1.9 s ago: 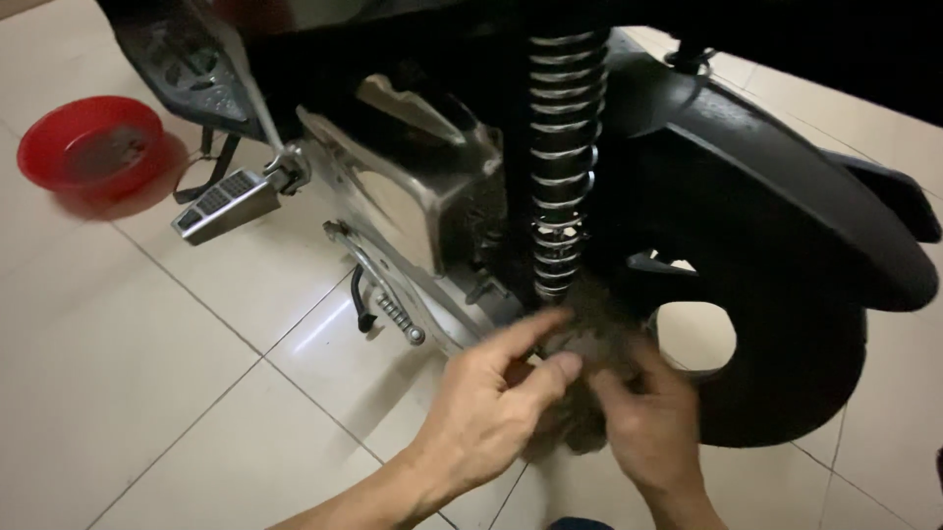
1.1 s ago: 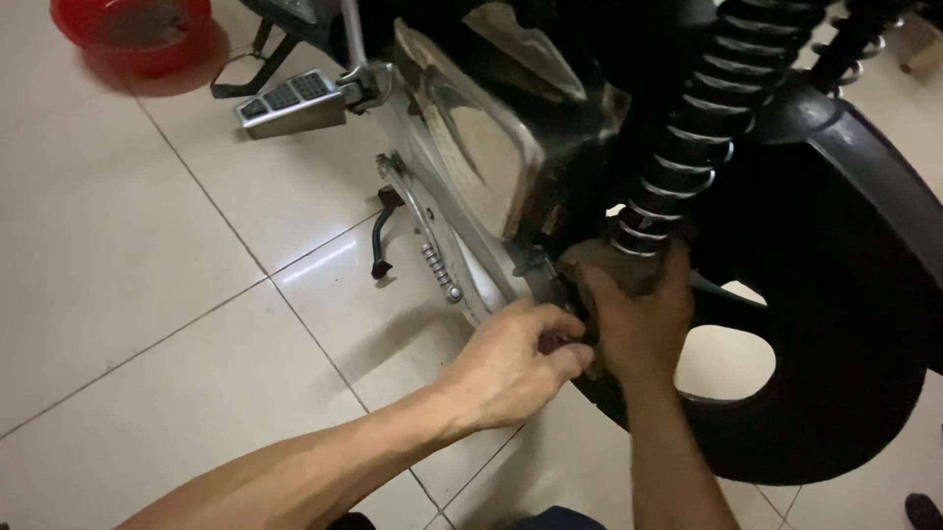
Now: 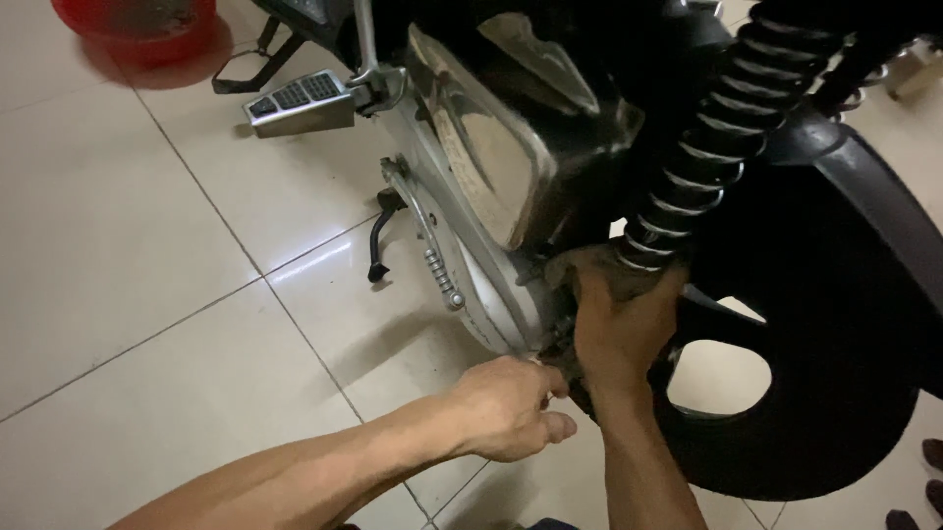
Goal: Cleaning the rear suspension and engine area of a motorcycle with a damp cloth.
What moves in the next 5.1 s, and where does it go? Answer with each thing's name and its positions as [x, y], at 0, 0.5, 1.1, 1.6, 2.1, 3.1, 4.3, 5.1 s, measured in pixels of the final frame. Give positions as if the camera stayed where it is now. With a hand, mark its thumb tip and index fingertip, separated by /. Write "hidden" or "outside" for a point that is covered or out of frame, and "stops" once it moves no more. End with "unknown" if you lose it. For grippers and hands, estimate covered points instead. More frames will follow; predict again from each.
gray-brown cleaning cloth: [601, 274] [741, 288] [660, 192] [642, 186] [655, 179] [611, 280] [647, 386] [636, 364]
left hand: [575, 422]/[557, 391] [581, 424]/[551, 400] [558, 454]/[549, 407] [558, 463]/[541, 421] [560, 475]/[546, 427] [557, 481]/[547, 427] [584, 430]/[586, 409] [577, 435]/[562, 431]
right hand: [587, 263]/[647, 254] [776, 292]/[855, 264] [700, 83]/[774, 40] [698, 89]/[769, 58] [701, 129]/[871, 46] [632, 293]/[658, 260] [647, 421]/[663, 389] [636, 396]/[646, 376]

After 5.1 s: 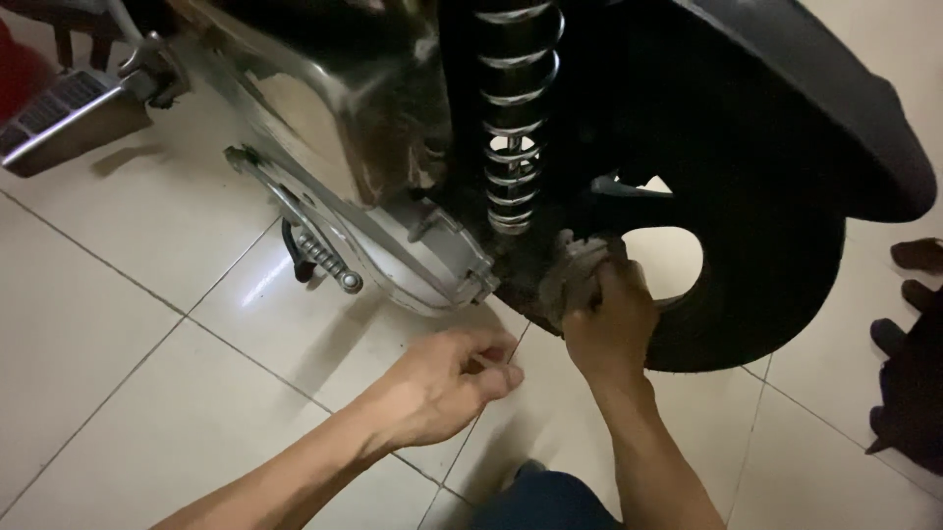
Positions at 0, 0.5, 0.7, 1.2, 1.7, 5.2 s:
gray-brown cleaning cloth: [578, 274] [599, 286] [585, 248] [578, 226] [602, 299] hidden
red plastic basin: [15, 77] [15, 77] [15, 77] [15, 77] [15, 77] outside
left hand: [519, 371]/[512, 368] [526, 393]/[519, 367] [521, 406]/[517, 387] [523, 408]/[521, 382] [531, 408]/[523, 383] outside
right hand: [586, 307]/[591, 283] [613, 302]/[616, 271] [583, 258]/[601, 211] [581, 253]/[584, 227] [617, 324]/[635, 327] unknown

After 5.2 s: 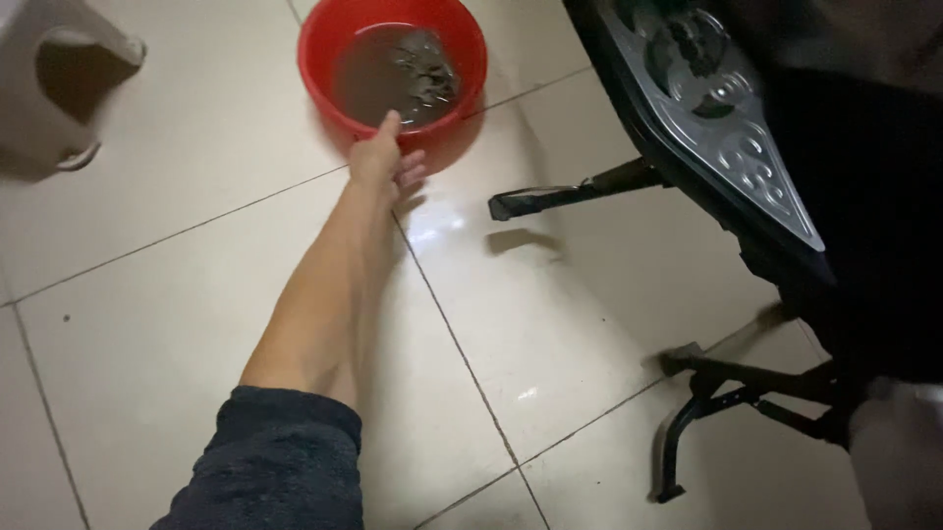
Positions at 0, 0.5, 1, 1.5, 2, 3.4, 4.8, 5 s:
red plastic basin: [392, 62] [376, 77] [362, 215] [492, 496] outside outside stops
left hand: [396, 114]/[391, 144] [375, 135]/[361, 147] [323, 294]/[322, 284] outside outside outside outside outside

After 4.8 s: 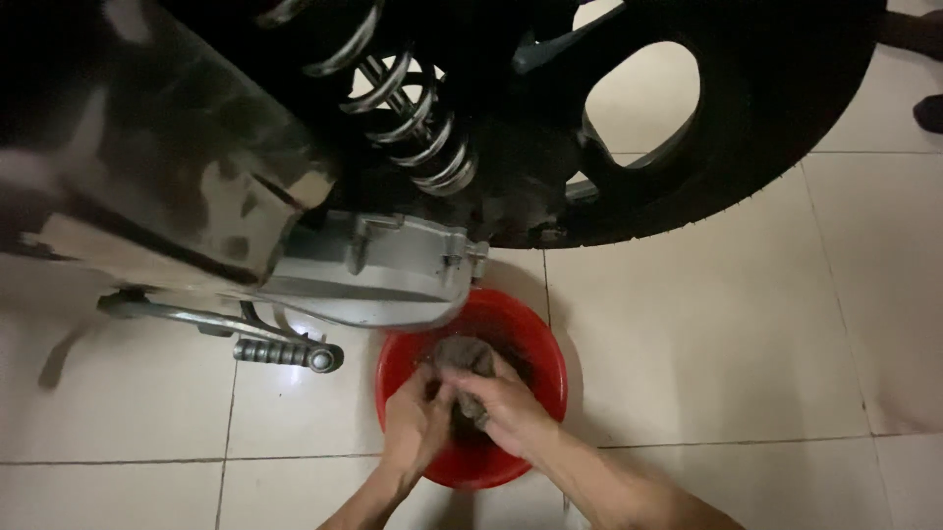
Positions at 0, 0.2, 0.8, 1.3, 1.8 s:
left hand: [446, 386]/[450, 382] [446, 392]/[453, 371] [461, 414]/[465, 395] [465, 430]/[463, 420] [463, 437]/[464, 421]
right hand: [452, 367]/[449, 347] [454, 364]/[456, 345] [444, 346]/[443, 352] stops

